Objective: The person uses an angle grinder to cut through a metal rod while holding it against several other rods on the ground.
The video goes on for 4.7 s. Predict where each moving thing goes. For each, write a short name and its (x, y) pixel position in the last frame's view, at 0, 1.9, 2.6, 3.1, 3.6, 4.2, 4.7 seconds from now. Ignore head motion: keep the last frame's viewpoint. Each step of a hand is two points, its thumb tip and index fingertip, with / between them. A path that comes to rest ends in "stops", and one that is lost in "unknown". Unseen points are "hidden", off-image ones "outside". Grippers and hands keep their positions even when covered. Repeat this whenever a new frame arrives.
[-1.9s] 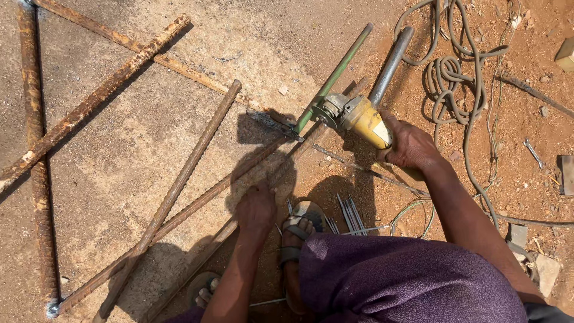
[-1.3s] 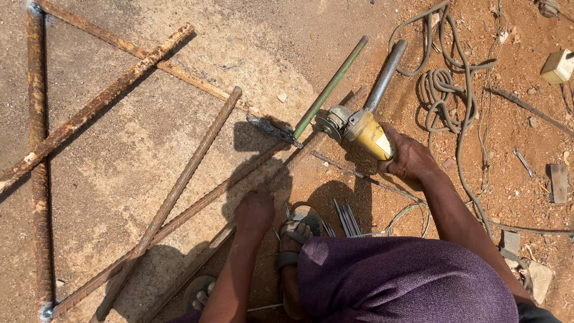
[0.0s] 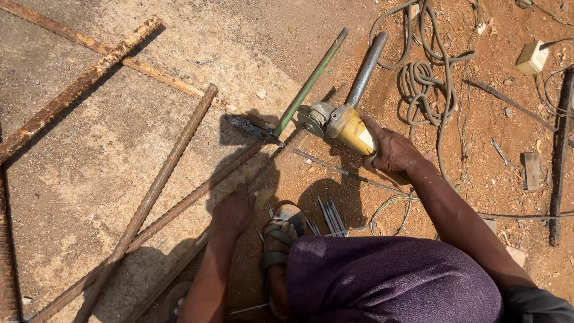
long rusty metal rod: (232, 209) (228, 211) (228, 211) (228, 211) (237, 202) (239, 192) (241, 191)

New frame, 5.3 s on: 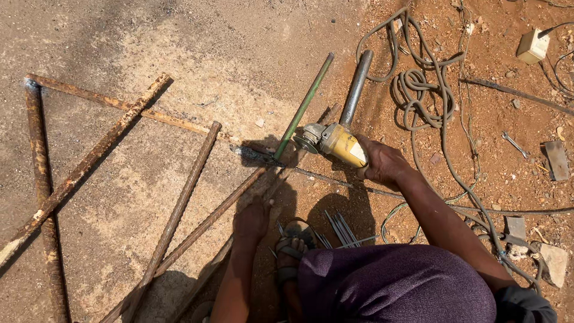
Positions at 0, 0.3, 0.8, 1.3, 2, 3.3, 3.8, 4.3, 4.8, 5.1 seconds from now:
yellow angle grinder: (343, 145) (347, 147) (349, 149) (350, 150) (352, 153) stops
right hand: (362, 176)/(357, 135) (364, 178)/(361, 137) (367, 182)/(364, 139) (366, 183)/(364, 144) (365, 187)/(367, 146) (362, 188)/(365, 147) (362, 188)/(363, 149) stops

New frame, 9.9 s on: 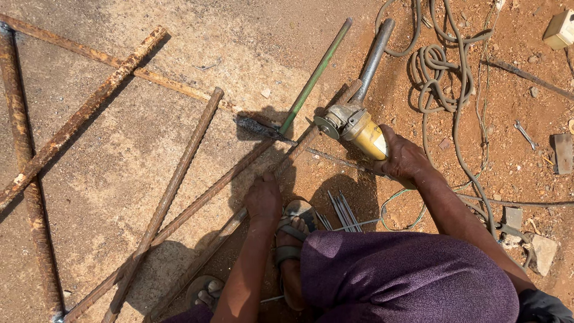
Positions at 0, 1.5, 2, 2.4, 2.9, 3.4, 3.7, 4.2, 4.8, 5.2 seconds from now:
left hand: (273, 178)/(266, 174) (272, 173)/(269, 173) (279, 174)/(272, 172) (283, 178)/(273, 168) (288, 176)/(279, 172) (280, 179)/(273, 173) (279, 178)/(274, 173) (281, 177)/(274, 172) (278, 179)/(274, 173) (283, 177)/(274, 172)

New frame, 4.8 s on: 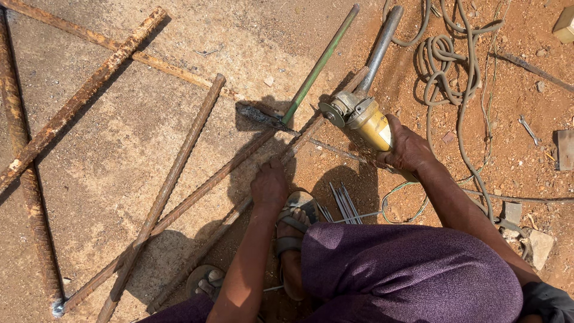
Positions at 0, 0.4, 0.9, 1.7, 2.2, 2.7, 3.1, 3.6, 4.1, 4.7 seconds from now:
right hand: (375, 162)/(387, 116) (376, 161)/(387, 115) (380, 159)/(389, 114) (384, 164)/(393, 119) (384, 165)/(390, 119) (384, 166)/(391, 122) (387, 167)/(392, 125) (387, 165)/(393, 126) (387, 167)/(393, 127) (382, 169)/(392, 128)

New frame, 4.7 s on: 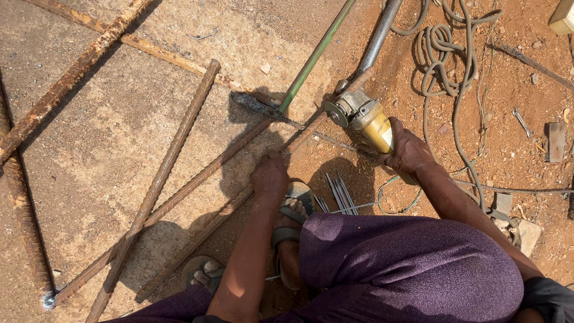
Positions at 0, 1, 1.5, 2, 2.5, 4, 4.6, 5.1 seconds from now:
right hand: (379, 161)/(390, 119) (378, 162)/(389, 121) (375, 165)/(388, 122) (376, 164)/(388, 122) (377, 157)/(388, 116) (381, 165)/(387, 124) (372, 169)/(386, 126) (369, 167)/(384, 125)

